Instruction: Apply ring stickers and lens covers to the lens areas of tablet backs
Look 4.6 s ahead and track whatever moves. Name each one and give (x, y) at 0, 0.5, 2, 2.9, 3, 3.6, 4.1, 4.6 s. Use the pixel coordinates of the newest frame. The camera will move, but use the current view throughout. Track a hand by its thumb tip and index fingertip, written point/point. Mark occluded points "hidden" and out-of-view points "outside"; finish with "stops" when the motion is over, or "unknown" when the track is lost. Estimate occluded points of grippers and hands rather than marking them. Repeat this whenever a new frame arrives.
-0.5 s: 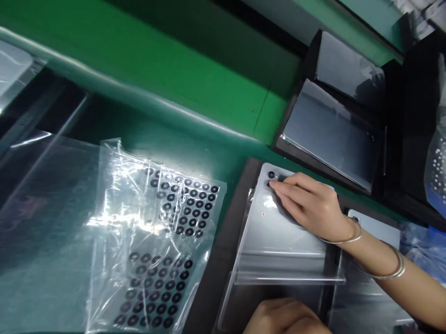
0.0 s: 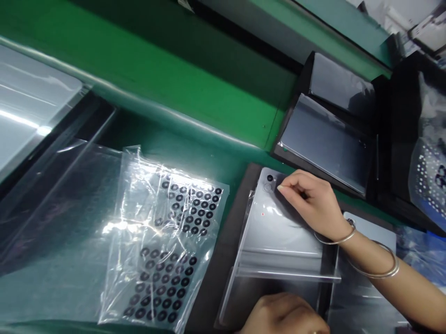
small thin ring sticker: (277, 188) hidden hidden hidden hidden hidden outside outside

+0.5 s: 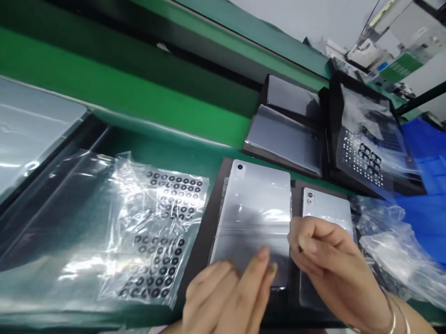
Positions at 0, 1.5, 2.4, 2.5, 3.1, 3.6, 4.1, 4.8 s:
clear backing strip with black lens covers: hidden hidden (297, 283) (297, 283) (299, 298) (291, 290) (282, 300) hidden
small thin ring sticker: hidden hidden hidden hidden hidden (311, 311) (308, 307) (263, 222)
left hand: (263, 289)/(264, 259) (319, 330)/(316, 314) (302, 311)/(312, 312) (305, 316)/(314, 315) (301, 317)/(308, 322) (296, 326)/(304, 320) (288, 319)/(289, 322) (268, 281)/(272, 287)
right hand: (300, 237)/(308, 259) (330, 305)/(328, 328) (323, 304)/(322, 332) (325, 303)/(325, 329) (308, 300)/(311, 329) (313, 306)/(314, 332) (314, 300)/(311, 320) (241, 174)/(242, 179)

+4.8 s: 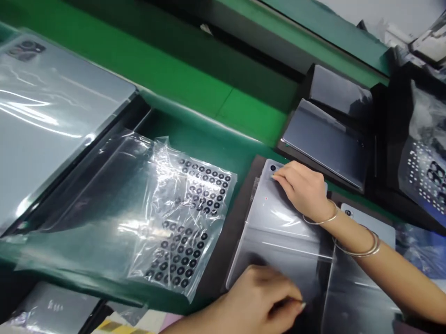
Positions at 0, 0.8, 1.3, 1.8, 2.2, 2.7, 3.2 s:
clear backing strip with black lens covers: hidden hidden hidden (316, 292) (341, 304) (360, 307) (349, 299)
small thin ring sticker: (301, 239) (271, 176) stops
left hand: (296, 304)/(301, 314) (292, 296)/(296, 311) unknown
right hand: (276, 176)/(275, 181) (279, 182)/(272, 179) (293, 184)/(286, 180) unknown

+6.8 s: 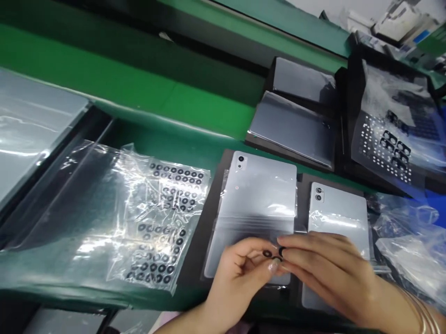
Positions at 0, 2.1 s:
round black lens cover: (282, 250) (237, 167)
right hand: (301, 267)/(284, 260) (241, 170)/(237, 171)

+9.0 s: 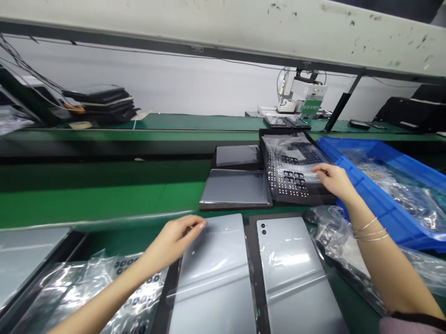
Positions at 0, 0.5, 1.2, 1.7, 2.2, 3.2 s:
left hand: (209, 222)/(209, 228) (275, 191)/(275, 195) (279, 196)/(282, 195) (280, 194)/(284, 195) stops
right hand: (314, 174)/(307, 175) (278, 190)/(274, 193) (280, 191)/(279, 195) (282, 189)/(280, 194) (283, 188)/(282, 194) (285, 186)/(285, 191)

